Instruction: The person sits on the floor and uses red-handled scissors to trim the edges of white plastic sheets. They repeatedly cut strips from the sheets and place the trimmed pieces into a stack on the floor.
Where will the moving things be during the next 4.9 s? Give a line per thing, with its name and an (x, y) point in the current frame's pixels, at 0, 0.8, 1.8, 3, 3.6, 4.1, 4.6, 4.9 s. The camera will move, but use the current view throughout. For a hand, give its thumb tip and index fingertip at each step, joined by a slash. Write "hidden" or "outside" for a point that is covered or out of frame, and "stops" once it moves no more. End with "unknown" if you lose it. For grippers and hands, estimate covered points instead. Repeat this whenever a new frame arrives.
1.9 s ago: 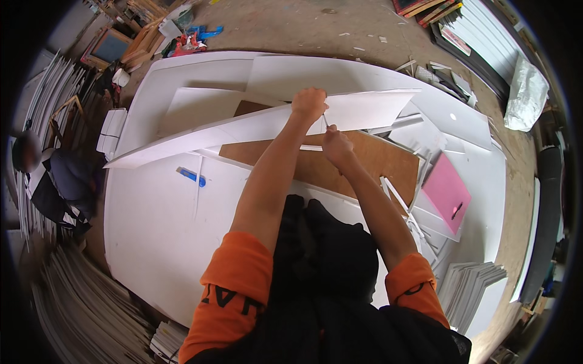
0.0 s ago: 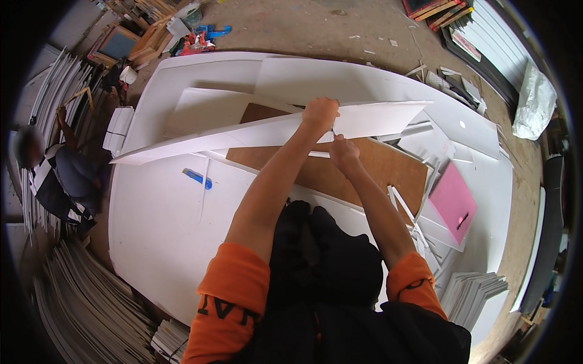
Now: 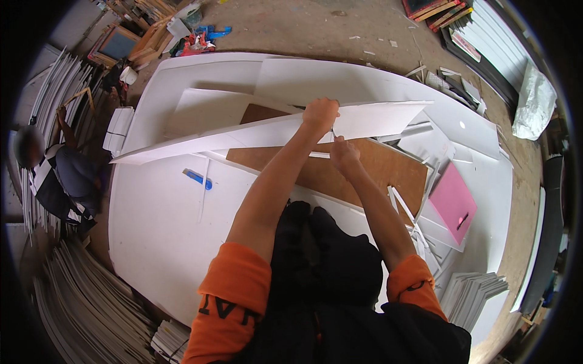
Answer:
red-handled scissors: (334, 136) (331, 140) (333, 147) (332, 155) (335, 163) (369, 164) (382, 151) (392, 145)
long white plastic sheet: (255, 134) (258, 135) (258, 135) (257, 130) (250, 134) (241, 126) (230, 124) (230, 124)
square white plastic panel: hidden hidden hidden hidden hidden (371, 108) (351, 101) (328, 115)
left hand: (337, 115)/(331, 112) (338, 118)/(330, 114) (340, 120)/(331, 116) (338, 111)/(330, 107) (339, 115)/(331, 109) (337, 98)/(327, 91) (316, 87)/(313, 89) (288, 107)/(286, 108)
right hand: (335, 148)/(340, 145) (333, 149)/(336, 147) (333, 152)/(336, 154) (332, 162)/(336, 162) (333, 169)/(339, 168) (370, 171)/(375, 170) (372, 160)/(386, 159) (384, 155)/(394, 153)

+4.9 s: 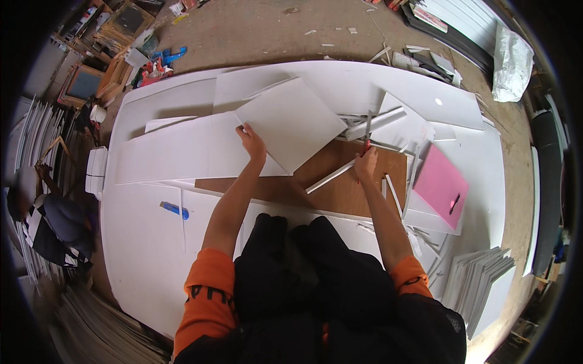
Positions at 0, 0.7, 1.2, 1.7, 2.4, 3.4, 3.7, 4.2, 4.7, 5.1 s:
red-handled scissors: (367, 141) (340, 86) (381, 96) (374, 138) (362, 148) (396, 134) (388, 124) (398, 132) (395, 143) (397, 151)
square white plastic panel: (291, 123) (265, 84) (291, 96) (312, 138) (317, 130) (332, 140) (322, 135) (330, 140) stops
left hand: (247, 123)/(246, 124) (285, 116)/(294, 87) (328, 73)/(283, 30) (341, 109)/(326, 82) (346, 113)/(343, 94) (365, 133)/(371, 115) (362, 125)/(365, 106) (378, 123)/(378, 110) (380, 123)/(381, 108) (382, 128)/(381, 115)
right hand: (360, 154)/(370, 149) (341, 56)/(330, 59) (352, 105)/(348, 92) (365, 138)/(364, 138) (359, 155)/(366, 149) (389, 118)/(383, 123) (383, 107)/(380, 113) (395, 130)/(399, 130) (394, 147)/(400, 153) (398, 153)/(401, 166)

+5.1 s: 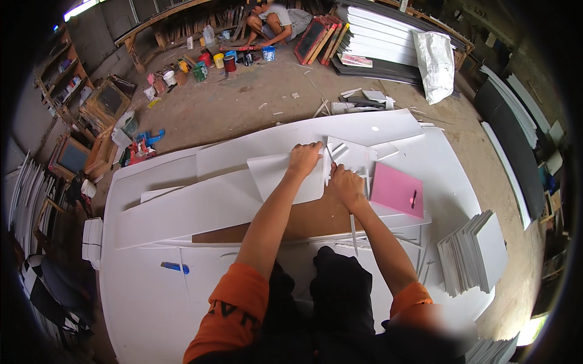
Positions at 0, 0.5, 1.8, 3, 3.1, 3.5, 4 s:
right hand: (334, 167)/(341, 176) (330, 167)/(336, 178) (329, 175)/(330, 178) (322, 168)/(329, 172) (323, 167)/(330, 171) (331, 178)/(335, 175) (327, 174)/(331, 173)

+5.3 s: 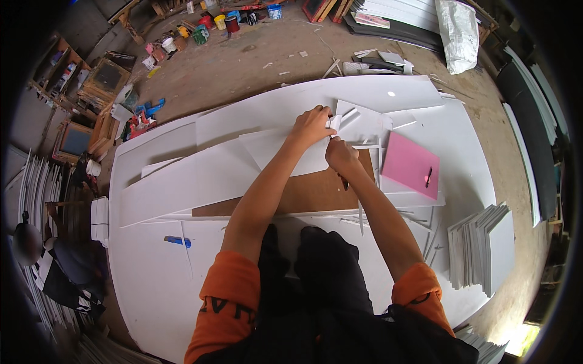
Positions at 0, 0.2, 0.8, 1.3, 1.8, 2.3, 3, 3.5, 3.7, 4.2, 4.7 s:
red-handled scissors: (335, 148) (334, 148) (332, 145) (333, 143) (333, 146) (333, 148) (334, 155) (332, 157) stops
right hand: (331, 149)/(336, 148) (332, 152)/(338, 153) (338, 156)/(342, 153) (338, 158)/(342, 152) (336, 156)/(339, 153) (337, 168)/(341, 156) (337, 170)/(342, 163) (331, 175)/(335, 162) (331, 173)/(335, 163) (334, 178)/(339, 168) (330, 173)/(334, 166)

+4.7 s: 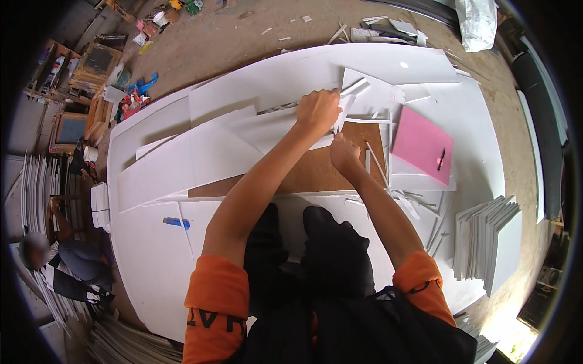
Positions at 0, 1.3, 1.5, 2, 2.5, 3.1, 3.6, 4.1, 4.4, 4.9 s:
red-handled scissors: (335, 136) (337, 146) (337, 145) (334, 148) (332, 138) (333, 139) (334, 145) (334, 144) (335, 142) (348, 95)
square white plastic panel: (284, 129) (283, 128) (284, 128) (281, 134) (284, 123) (285, 120) (286, 115) (283, 118) (280, 123) (281, 94)
narrow white plastic strip: hidden hidden hidden hidden hidden hidden hidden (335, 100) (335, 100) (318, 80)
left hand: (340, 111)/(331, 102) (341, 112)/(331, 103) (341, 112)/(331, 102) (343, 117)/(332, 106) (339, 103)/(329, 94) (340, 103)/(331, 94) (332, 89)/(322, 81) (326, 93)/(320, 79) (321, 105)/(320, 91) (289, 93)/(279, 81)
right hand: (335, 149)/(340, 141) (340, 159)/(344, 157) (339, 159)/(343, 156) (332, 157)/(337, 153) (331, 143)/(336, 144) (334, 147)/(337, 147) (334, 152)/(337, 153) (332, 149)/(340, 149) (333, 135)/(336, 142) (341, 80)/(338, 87)

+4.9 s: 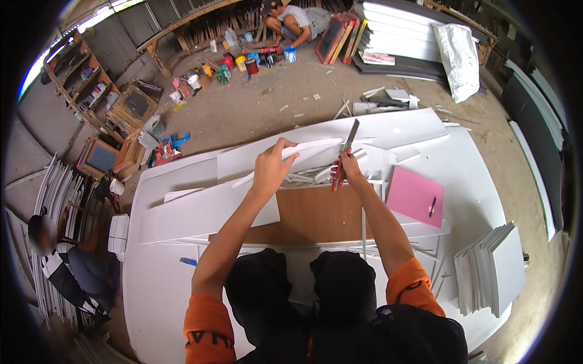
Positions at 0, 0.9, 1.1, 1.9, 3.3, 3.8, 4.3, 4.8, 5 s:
red-handled scissors: (343, 160) (313, 150) (330, 154) (359, 178) (335, 190) stops
square white plastic panel: (291, 157) (257, 185) (258, 176) (268, 157) (375, 147) (514, 218) (514, 267) stops
narrow white plastic strip: (320, 150) (284, 114) hidden hidden hidden hidden hidden hidden hidden
left hand: (297, 156)/(291, 148) (289, 165)/(291, 151) (290, 163)/(300, 150) (245, 144)/(237, 138) (283, 96)/(313, 113) (494, 171)/(492, 174) (518, 245)/(516, 226) (454, 190)/(454, 171) (352, 147)/(347, 133)
right hand: (340, 149)/(339, 156) (307, 135)/(309, 141) (323, 141)/(327, 145) (349, 174)/(353, 172) (435, 174)/(433, 168) (527, 258)/(534, 256) (508, 303)/(513, 308) (454, 216)/(453, 210) (376, 183)/(374, 181)

